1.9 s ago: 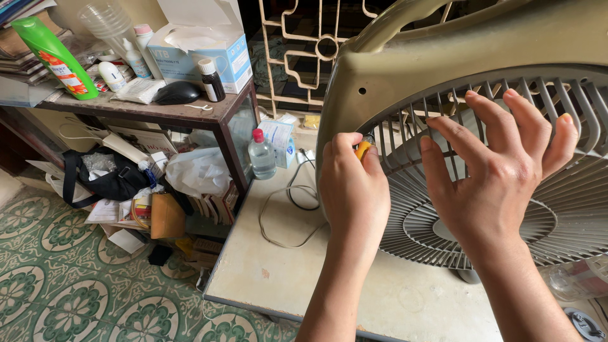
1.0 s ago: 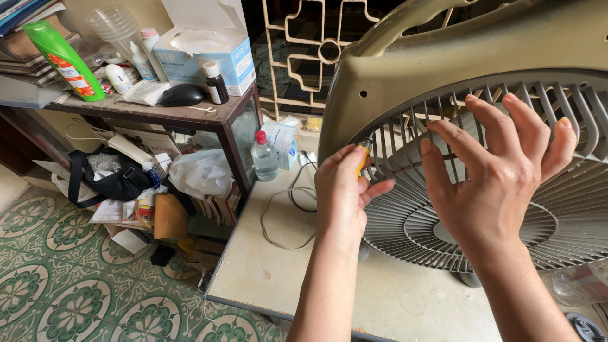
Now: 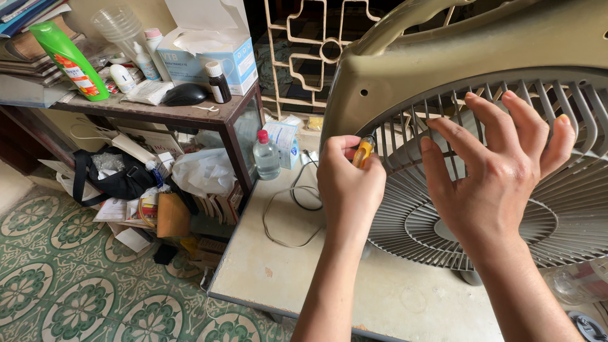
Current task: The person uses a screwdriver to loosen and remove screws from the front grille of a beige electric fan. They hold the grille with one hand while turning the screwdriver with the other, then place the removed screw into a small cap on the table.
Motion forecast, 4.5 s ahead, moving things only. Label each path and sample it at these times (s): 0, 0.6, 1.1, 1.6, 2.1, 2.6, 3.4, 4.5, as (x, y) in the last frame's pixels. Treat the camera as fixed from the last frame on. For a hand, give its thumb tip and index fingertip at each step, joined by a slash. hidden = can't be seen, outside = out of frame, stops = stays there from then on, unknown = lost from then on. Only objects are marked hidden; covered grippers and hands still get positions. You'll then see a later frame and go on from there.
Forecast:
yellow-handled screwdriver: (362, 154) (360, 152) (364, 152) (360, 167) (364, 151) stops
left hand: (369, 151)/(354, 140) (367, 141)/(356, 141) (358, 141)/(360, 146) (368, 147)/(364, 154) (372, 148)/(355, 148) (367, 145)/(358, 152) (352, 141)/(358, 146) (369, 151)/(353, 143)

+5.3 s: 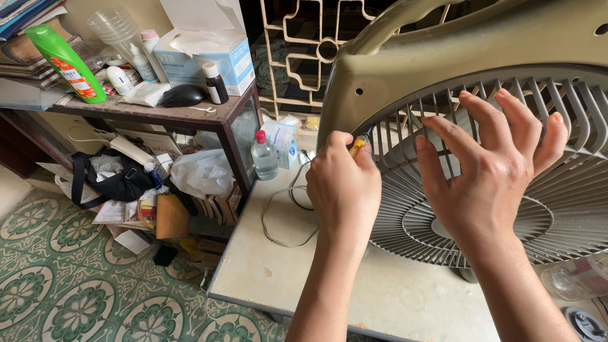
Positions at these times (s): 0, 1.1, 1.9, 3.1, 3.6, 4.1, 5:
left hand: (363, 145)/(349, 141) (352, 141)/(351, 146) (367, 160)/(345, 144) (364, 143)/(350, 141) (355, 138)/(351, 141) (351, 139)/(352, 146) (369, 147)/(350, 148)

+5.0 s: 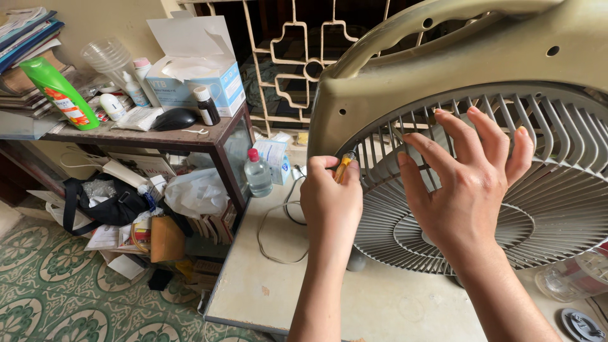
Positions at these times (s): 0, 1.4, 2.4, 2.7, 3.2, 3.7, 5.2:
left hand: (352, 163)/(334, 164) (341, 161)/(345, 172) (356, 164)/(345, 170) (349, 165)/(339, 176) (351, 162)/(348, 176) (348, 156)/(353, 179) (333, 156)/(332, 164)

